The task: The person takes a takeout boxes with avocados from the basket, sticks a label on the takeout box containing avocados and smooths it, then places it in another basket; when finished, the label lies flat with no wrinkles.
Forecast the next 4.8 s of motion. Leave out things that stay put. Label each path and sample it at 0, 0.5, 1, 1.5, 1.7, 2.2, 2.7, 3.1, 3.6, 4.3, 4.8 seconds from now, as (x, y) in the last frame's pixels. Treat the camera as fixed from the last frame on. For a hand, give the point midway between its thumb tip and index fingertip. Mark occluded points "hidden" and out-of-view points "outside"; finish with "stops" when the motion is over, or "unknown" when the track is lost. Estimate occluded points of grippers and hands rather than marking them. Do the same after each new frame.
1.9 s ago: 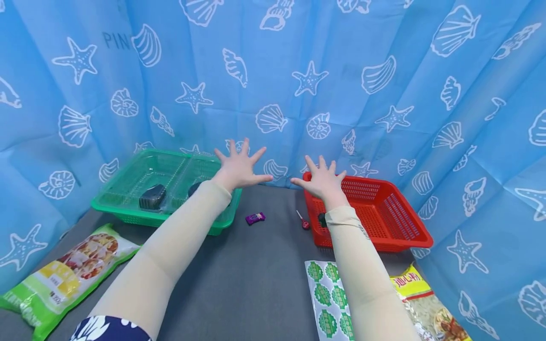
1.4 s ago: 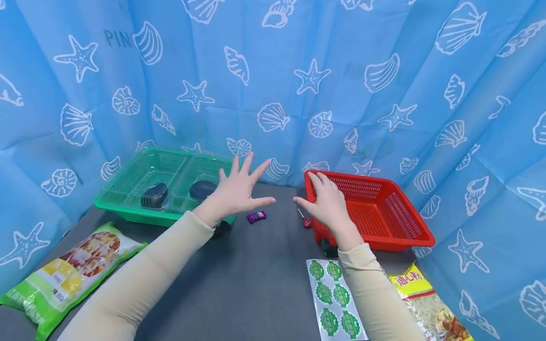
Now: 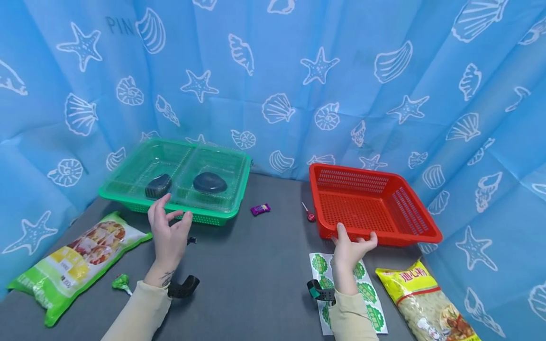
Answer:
clear takeout box with avocado: (212, 179) (212, 179) (212, 179) (218, 178) (219, 177) (219, 175) (221, 169) (245, 176) (260, 254) (253, 293) (253, 291)
left hand: (185, 203) (190, 185) (199, 184) (197, 187) (197, 185) (197, 181) (193, 175) (202, 177) (215, 224) (223, 258) (208, 265)
right hand: (363, 228) (363, 226) (363, 225) (362, 226) (362, 225) (362, 225) (362, 225) (363, 225) (362, 224) (363, 226) (335, 258)

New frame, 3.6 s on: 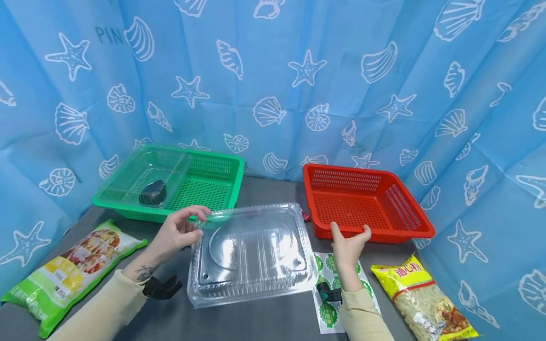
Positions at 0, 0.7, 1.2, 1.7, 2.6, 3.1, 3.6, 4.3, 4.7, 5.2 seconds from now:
clear takeout box with avocado: (252, 254) (248, 293) (249, 292) (260, 279) (268, 257) stops
white sheet of green stickers: (344, 293) (344, 293) (344, 293) (344, 293) (344, 293) (340, 291) (358, 281) (283, 295) (275, 295) (269, 307)
left hand: (208, 227) (217, 261) (203, 268) (226, 265) (233, 246) (218, 271) (220, 271) (274, 276) (283, 283) (278, 284)
right hand: (355, 222) (356, 224) (329, 256) (308, 269) (334, 253) (359, 291) (388, 267) (319, 263) (278, 285) (280, 284)

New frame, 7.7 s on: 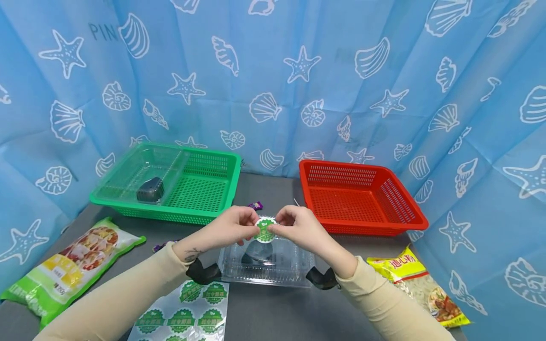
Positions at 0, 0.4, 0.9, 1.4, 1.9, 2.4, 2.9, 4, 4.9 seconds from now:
round green sticker label: (265, 229) (267, 232) (270, 237) (269, 238) (267, 240) (267, 239) (272, 242) stops
left hand: (263, 231) (266, 233) (269, 236) (269, 238) (264, 258) (254, 261) (252, 268) (183, 214) (176, 213)
right hand: (278, 227) (284, 235) (284, 240) (277, 236) (282, 249) (285, 247) (290, 252) (315, 252) (312, 252)

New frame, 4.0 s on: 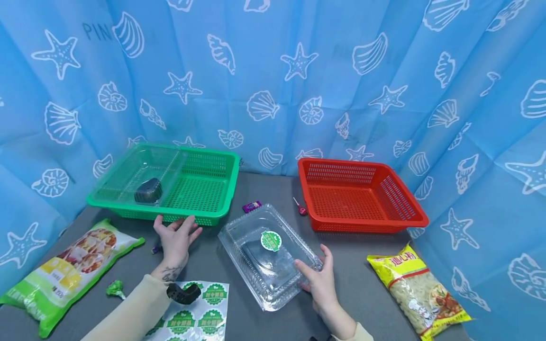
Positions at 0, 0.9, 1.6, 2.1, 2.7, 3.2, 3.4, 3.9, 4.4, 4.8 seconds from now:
clear takeout box with avocado: (270, 256) (268, 256) (269, 259) (280, 244) (332, 172) (341, 180) (341, 182) (339, 187) stops
round green sticker label: (270, 241) (270, 241) (271, 244) (283, 226) (337, 160) (344, 169) (345, 173) (342, 177) (338, 180) (339, 183)
right hand: (315, 252) (311, 251) (313, 255) (330, 240) (371, 185) (377, 190) (379, 191) (378, 194) (374, 197) (372, 205)

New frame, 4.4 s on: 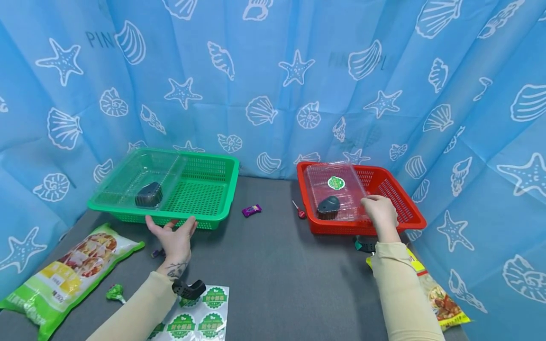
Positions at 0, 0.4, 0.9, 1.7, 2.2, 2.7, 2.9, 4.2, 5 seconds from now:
left hand: (176, 217) (175, 217) (175, 217) (175, 217) (172, 216) (146, 198) (146, 190) (150, 185) (154, 184)
right hand: (371, 199) (370, 207) (369, 198) (363, 223) stops

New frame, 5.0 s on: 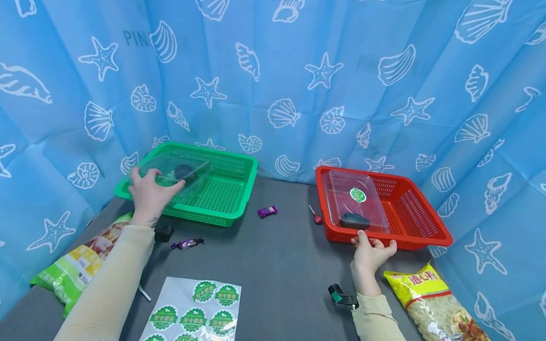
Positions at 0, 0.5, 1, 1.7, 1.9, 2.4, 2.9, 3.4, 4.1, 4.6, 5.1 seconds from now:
clear takeout box with avocado: (173, 175) (174, 177) (176, 175) (210, 161) (237, 169) (273, 230) (279, 266) (284, 265) (283, 251) stops
white sheet of green stickers: (193, 316) (193, 316) (193, 316) (193, 316) (193, 316) (193, 316) (193, 316) (193, 316) (193, 316) (195, 319) (200, 326)
left hand: (177, 179) (179, 175) (178, 176) (194, 174) (205, 186) (231, 243) (243, 273) (252, 274) (251, 252) (197, 287) (199, 305)
right hand: (384, 235) (384, 234) (384, 235) (384, 234) (384, 234) (383, 234) (383, 234) (371, 238) (328, 248) (334, 262) (315, 271)

